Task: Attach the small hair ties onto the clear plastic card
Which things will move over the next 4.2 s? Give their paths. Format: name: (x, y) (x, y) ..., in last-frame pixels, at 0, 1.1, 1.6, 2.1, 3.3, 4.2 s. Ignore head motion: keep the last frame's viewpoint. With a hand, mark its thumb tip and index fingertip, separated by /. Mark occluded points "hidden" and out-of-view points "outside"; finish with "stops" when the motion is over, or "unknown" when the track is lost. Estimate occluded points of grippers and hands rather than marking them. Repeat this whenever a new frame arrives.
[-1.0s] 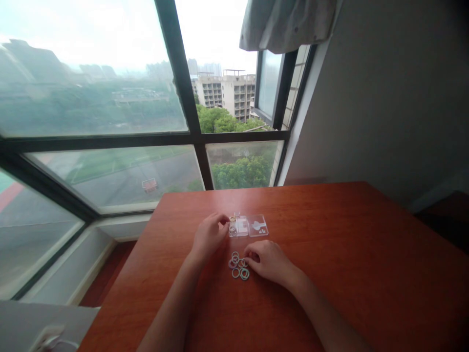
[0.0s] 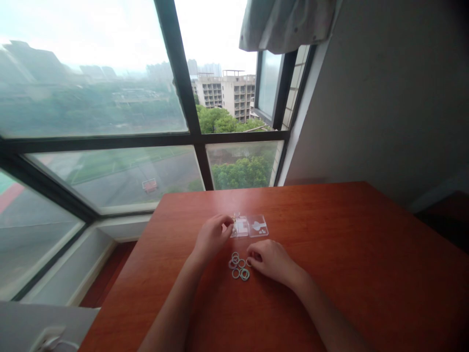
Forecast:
cream hair tie: (249, 261) (238, 233) (232, 229) hidden hidden hidden
pale green hair tie: hidden hidden hidden hidden (248, 249) (244, 232)
pale blue hair tie: (236, 274) (236, 274) (236, 274) (236, 273) (241, 266) (241, 266)
left hand: (230, 227)/(233, 227) (238, 235)/(240, 237) (227, 229)/(229, 231) (226, 228)/(229, 229) (228, 227)/(230, 229) (244, 233)/(246, 236)
right hand: (252, 259)/(249, 261) (254, 239)/(253, 241) (253, 244)/(251, 246) (238, 272)/(234, 268) (255, 251)/(253, 253) (256, 234)/(256, 236)

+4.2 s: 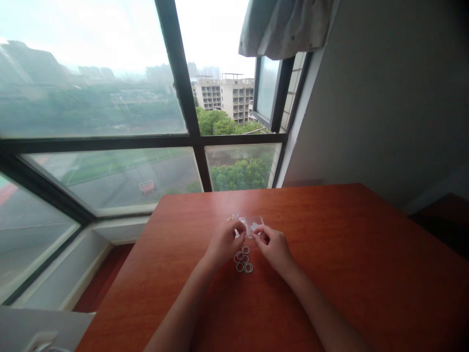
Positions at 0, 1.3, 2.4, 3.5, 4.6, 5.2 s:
pale green hair tie: (243, 233) (238, 221) hidden hidden hidden hidden
light blue hair tie: (246, 250) (247, 250) (246, 251) (241, 225) hidden hidden
pale mint hair tie: (245, 259) (245, 259) (245, 259) (245, 259) (244, 259) (250, 244)
left hand: (243, 234)/(244, 236) (234, 218)/(234, 219) (234, 224)/(236, 226) (240, 226)/(242, 228) (228, 220)/(230, 220) (236, 222)/(238, 222)
right hand: (254, 235)/(254, 237) (250, 248)/(250, 248) (250, 252)/(251, 256) (257, 236)/(254, 237) (246, 258)/(245, 259) (253, 242)/(253, 244)

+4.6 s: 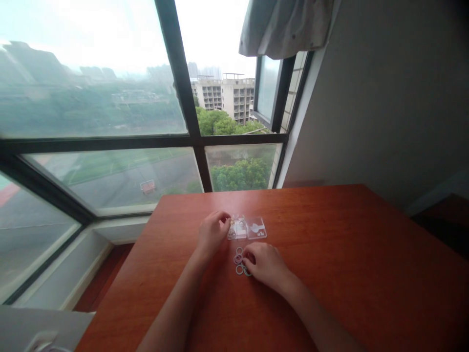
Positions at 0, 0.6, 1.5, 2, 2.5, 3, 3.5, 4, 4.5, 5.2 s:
pale mint hair tie: (244, 260) (250, 245) (240, 224) hidden hidden hidden hidden hidden hidden hidden
green hair tie: (248, 271) (248, 271) (248, 271) (248, 271) (248, 268) (249, 249) (251, 235) (238, 221) hidden hidden
pale green hair tie: hidden (249, 272) (249, 272) (249, 272) (248, 269) (247, 255) stops
left hand: (228, 221)/(230, 221) (236, 223)/(238, 223) (237, 224)/(239, 226) (234, 218)/(234, 216) (231, 221)/(233, 220) (236, 224)/(238, 224) (249, 236)/(250, 239) (234, 219)/(234, 221) (231, 219)/(232, 219) (229, 220)/(231, 221)
right hand: (246, 259)/(245, 260) (253, 243)/(253, 245) (256, 243)/(254, 245) (255, 268)/(254, 271) (255, 264)/(253, 267) (254, 247)/(253, 249) (257, 236)/(257, 239) (255, 245)/(253, 247) (255, 248)/(253, 252) (253, 254)/(253, 257)

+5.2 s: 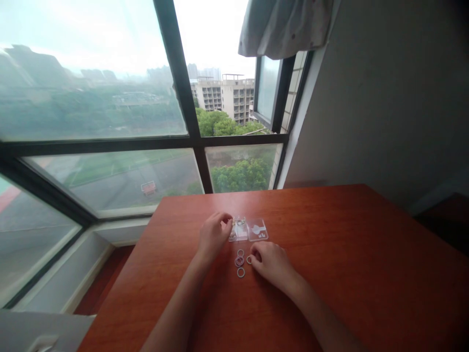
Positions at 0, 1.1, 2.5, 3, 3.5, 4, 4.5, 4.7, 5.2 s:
pale green hair tie: (250, 259) (243, 225) hidden hidden hidden hidden hidden hidden hidden
lavender hair tie: (240, 253) (240, 253) (245, 254) (252, 250) (254, 237) (242, 225) hidden hidden hidden
pale blue hair tie: (240, 273) (240, 273) (240, 273) (240, 273) (240, 273) (240, 273) (240, 273) (240, 273) (249, 270)
left hand: (230, 222)/(232, 222) (241, 227)/(243, 229) (231, 222)/(233, 223) (235, 224)/(237, 226) (253, 238)/(253, 240) (240, 226)/(241, 229) (233, 222)/(233, 224) stops
right hand: (255, 256)/(255, 259) (260, 238)/(258, 240) (249, 252)/(250, 255) (256, 247)/(256, 250) (260, 237)/(260, 239) (259, 239)/(258, 242) (256, 244)/(255, 247) (247, 264)/(246, 266) (253, 266)/(251, 268)

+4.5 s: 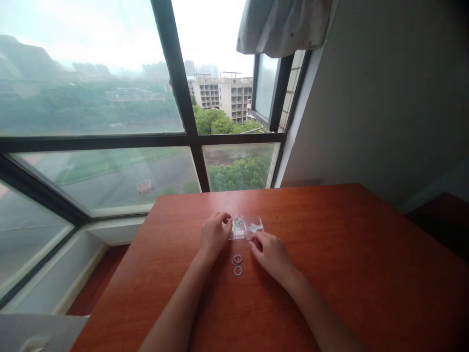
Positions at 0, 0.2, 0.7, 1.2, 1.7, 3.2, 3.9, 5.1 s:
pale blue hair tie: (237, 270) (237, 270) (246, 268) (250, 246) (252, 237) hidden hidden hidden
pink hair tie: (238, 258) (238, 258) (238, 258) (238, 258) (238, 258) (238, 258) (243, 257) (241, 231)
left hand: (231, 220)/(230, 223) (227, 220)/(228, 222) (227, 221)/(229, 223) (238, 225)/(240, 227) (250, 238)/(251, 241) (231, 220)/(231, 222) (229, 222)/(230, 224) (240, 231)/(243, 233)
right hand: (253, 243)/(252, 245) (244, 262)/(243, 264) (250, 264)/(248, 266) (253, 244)/(253, 247) (257, 236)/(256, 238) (251, 246)/(250, 248) (246, 256)/(244, 259) (254, 238)/(252, 241)

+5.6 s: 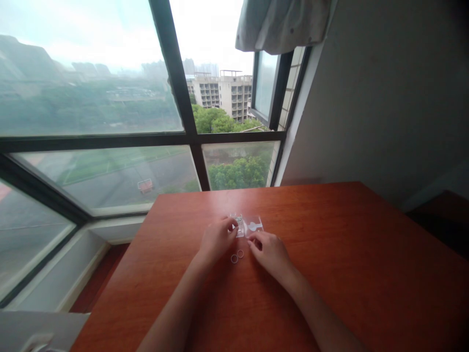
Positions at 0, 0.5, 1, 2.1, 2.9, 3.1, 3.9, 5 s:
purple hair tie: (240, 254) (240, 254) (244, 256) (248, 237) (238, 228) (238, 228) hidden hidden
light pink hair tie: (234, 259) (234, 259) (234, 259) (234, 259) (234, 259) (234, 259) (236, 258) (250, 236)
left hand: (234, 229)/(237, 231) (231, 224)/(232, 226) (231, 224)/(233, 226) (243, 237)/(246, 240) (234, 228)/(236, 230) (234, 229)/(235, 231) (229, 224)/(231, 225) (245, 239)/(248, 241)
right hand: (251, 242)/(248, 243) (245, 251)/(245, 252) (246, 253)/(246, 256) (252, 239)/(253, 242) (251, 242)/(250, 245) (251, 245)/(249, 248) (239, 256)/(239, 258) (254, 238)/(255, 241)

